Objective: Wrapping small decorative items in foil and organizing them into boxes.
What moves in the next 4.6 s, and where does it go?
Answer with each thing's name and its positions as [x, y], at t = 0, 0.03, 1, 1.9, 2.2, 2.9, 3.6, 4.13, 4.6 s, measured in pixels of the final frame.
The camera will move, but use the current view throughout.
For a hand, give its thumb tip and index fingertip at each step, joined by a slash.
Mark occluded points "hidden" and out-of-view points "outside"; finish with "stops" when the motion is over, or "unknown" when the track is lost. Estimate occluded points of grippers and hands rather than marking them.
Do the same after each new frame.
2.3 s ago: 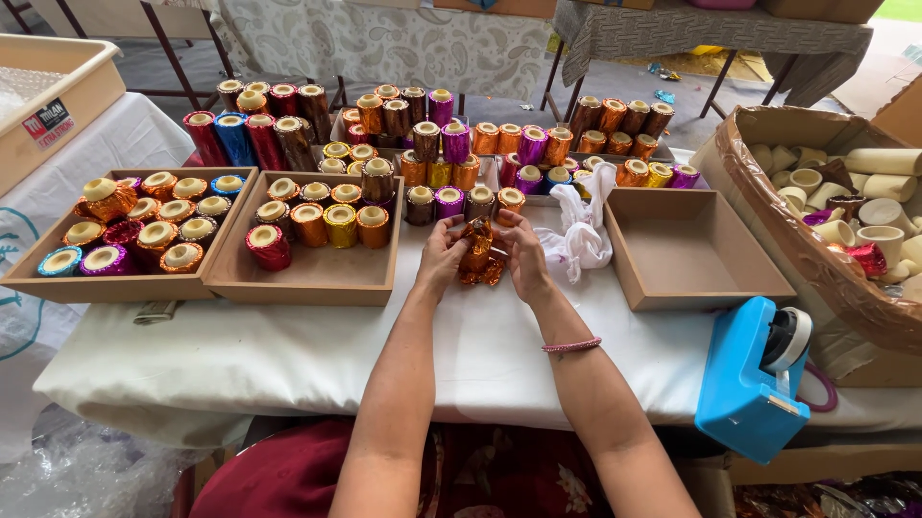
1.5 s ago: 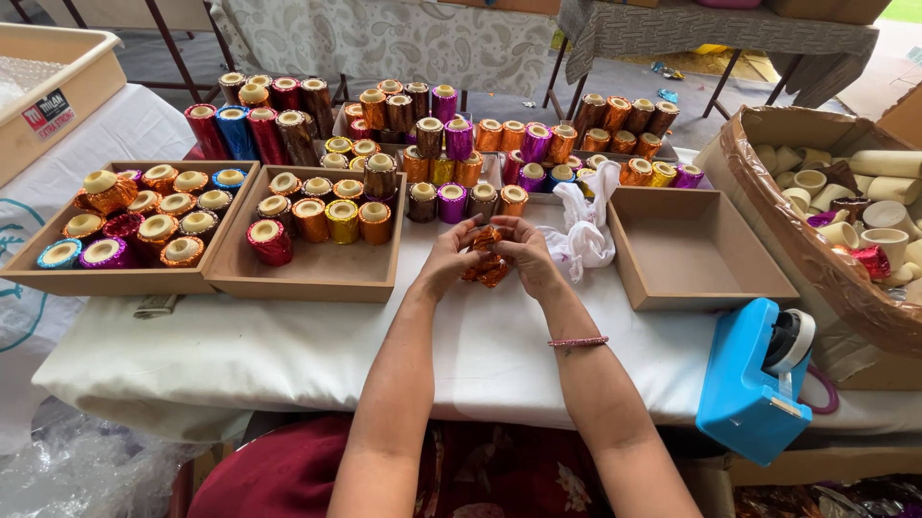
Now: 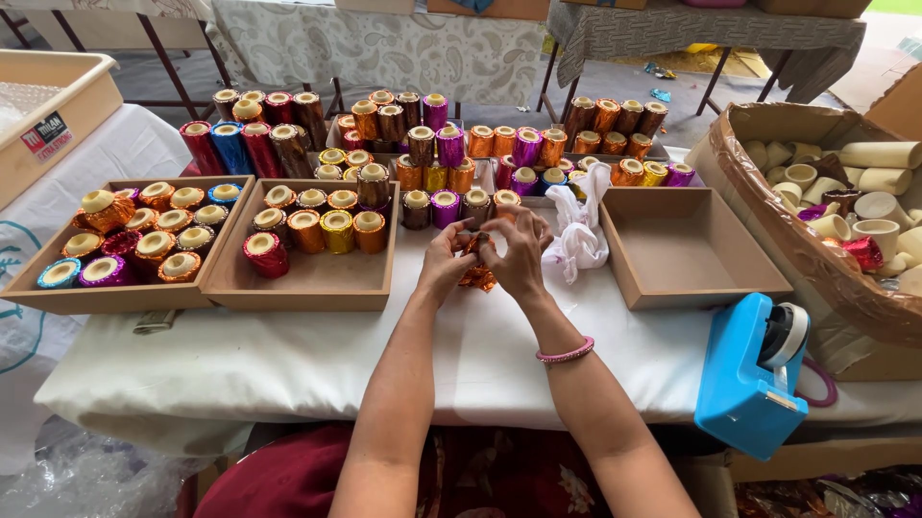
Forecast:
left hand: [485, 252]/[472, 219] [485, 253]/[472, 219] [486, 244]/[471, 222] [477, 241]/[477, 232] [474, 243]/[471, 231] [470, 244]/[478, 232] [473, 244]/[474, 236] [467, 244]/[471, 236] [463, 241]/[464, 238]
right hand: [482, 245]/[484, 230] [483, 241]/[485, 229] [493, 238]/[493, 218] [487, 239]/[484, 230] [483, 244]/[478, 232] [483, 244]/[479, 236] [482, 251]/[478, 242] [480, 249]/[475, 242] [482, 267]/[473, 248]

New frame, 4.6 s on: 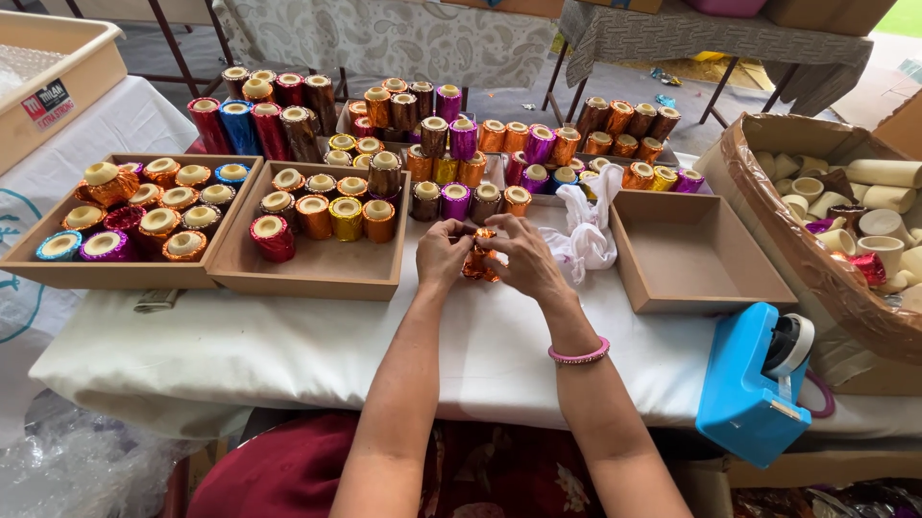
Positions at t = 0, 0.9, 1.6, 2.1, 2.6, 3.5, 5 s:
left hand: [468, 236]/[469, 233] [486, 253]/[485, 244] [495, 250]/[489, 248] [491, 255]/[486, 247] [491, 254]/[483, 247] [488, 252]/[480, 243] [482, 251]/[474, 218]
right hand: [487, 262]/[478, 243] [493, 264]/[487, 229] [611, 321]/[659, 290] [819, 437]/[815, 427] [801, 420]/[791, 413] [693, 483]/[696, 481] [482, 236]/[506, 203]

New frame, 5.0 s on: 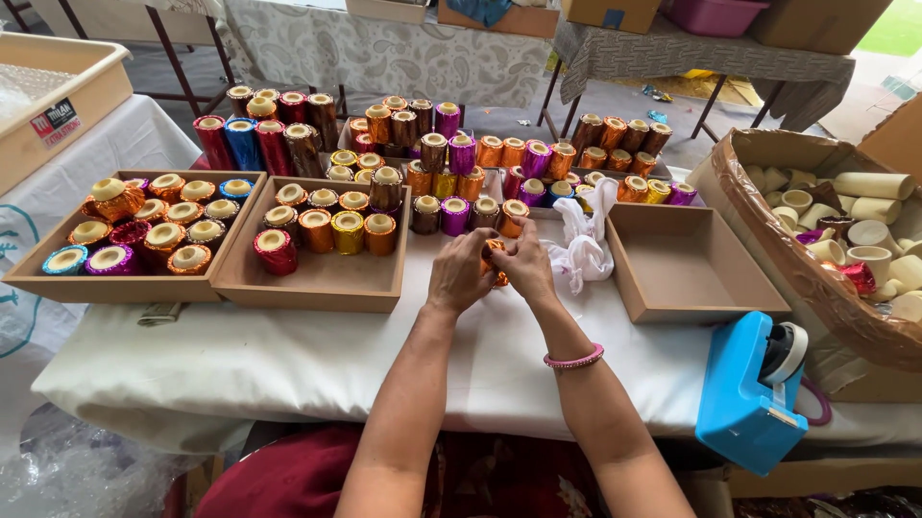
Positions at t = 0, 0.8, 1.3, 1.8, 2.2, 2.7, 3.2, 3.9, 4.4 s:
orange foil-wrapped tube: [491, 259] [491, 261] [491, 259] [490, 257] [486, 235] [471, 235] [478, 249] [486, 241] [484, 242]
left hand: [495, 264]/[489, 233] [487, 265]/[492, 245] [487, 264]/[489, 246] [495, 265]/[485, 241] [484, 248]/[450, 209] [468, 251]/[457, 223] [476, 257]/[476, 227] [484, 251]/[480, 218] [475, 253]/[463, 219]
right hand: [495, 249]/[517, 217] [495, 248]/[509, 232] [501, 251]/[509, 235] [510, 242]/[520, 227] [509, 226]/[519, 222] [476, 249]/[501, 221] [467, 266]/[475, 250] [472, 258]/[487, 220] [477, 261]/[494, 243]

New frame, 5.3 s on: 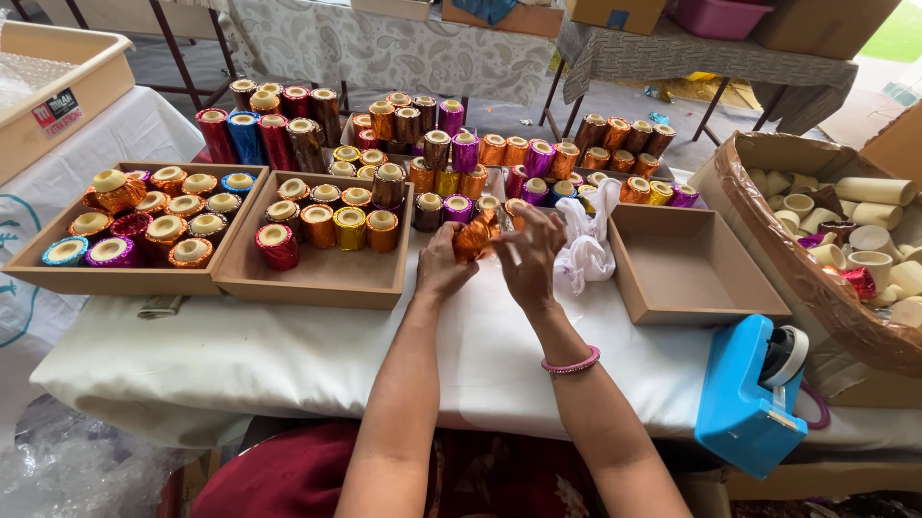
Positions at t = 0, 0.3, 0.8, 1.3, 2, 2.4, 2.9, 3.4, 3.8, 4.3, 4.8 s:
orange foil-wrapped tube: [474, 237] [474, 240] [466, 214] [486, 235] [484, 235] [474, 244] [475, 240] [473, 241] stops
left hand: [472, 258]/[461, 230] [479, 263]/[464, 231] [480, 235]/[450, 217] [499, 248]/[483, 227] [480, 238]/[482, 228] [468, 229]/[462, 223] [462, 222]/[474, 226] [460, 223]/[468, 225] [457, 221]/[474, 225] [464, 230]/[463, 223] [461, 229]/[468, 230]
right hand: [487, 242]/[499, 241] [483, 243]/[498, 234] [493, 237]/[499, 228] [491, 238]/[497, 228] [500, 231]/[499, 234] [473, 252]/[484, 248] [470, 257]/[487, 246] [471, 257]/[483, 248] [473, 256]/[490, 243] [469, 252]/[480, 246] [466, 253]/[479, 246]

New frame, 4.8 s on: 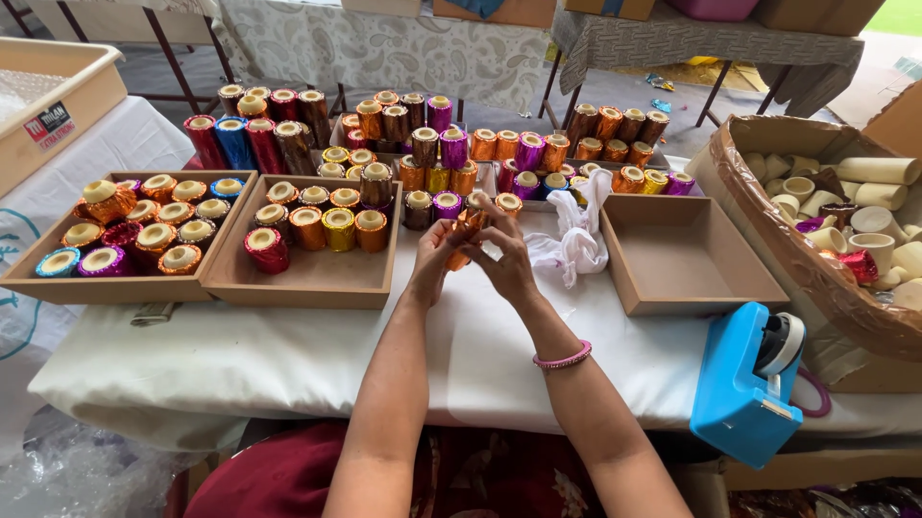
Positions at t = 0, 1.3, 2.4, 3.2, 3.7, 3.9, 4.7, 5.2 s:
orange foil-wrapped tube: [462, 237] [465, 255] stops
left hand: [455, 226]/[463, 226] [461, 245]/[466, 238] stops
right hand: [461, 250]/[473, 242] [466, 271]/[473, 250] [470, 270]/[473, 251] [468, 270]/[471, 249] [469, 269]/[470, 251] [470, 269]/[470, 256] [746, 156]/[756, 139] [858, 290]/[884, 295]

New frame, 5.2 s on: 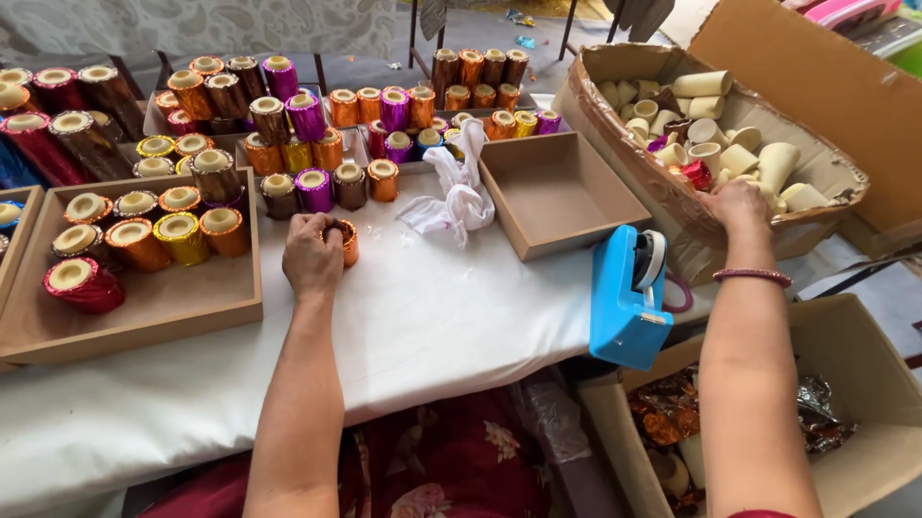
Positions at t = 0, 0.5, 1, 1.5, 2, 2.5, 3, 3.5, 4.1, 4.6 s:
orange foil-wrapped tube: [341, 243] [340, 237] [337, 236] [352, 229] [354, 233] [356, 234] [356, 241] stops
small cream ring cap: hidden hidden hidden hidden [397, 141] [379, 197] [357, 225] [360, 210] [360, 228] [358, 228]
left hand: [332, 229]/[333, 225] [347, 222]/[335, 229] [346, 221]/[334, 225] [353, 216]/[347, 219] [343, 222]/[339, 214] [353, 225]/[340, 212] [332, 218]/[348, 217] [347, 221]/[351, 213] stops
right hand: [694, 193]/[714, 193] [696, 197]/[720, 184] [694, 192]/[726, 183] [745, 120]/[745, 120] [412, 148]/[404, 134] [384, 194]/[376, 176] [363, 234]/[345, 214] [363, 219]/[358, 199] [365, 236]/[360, 218] [366, 229]/[358, 220]

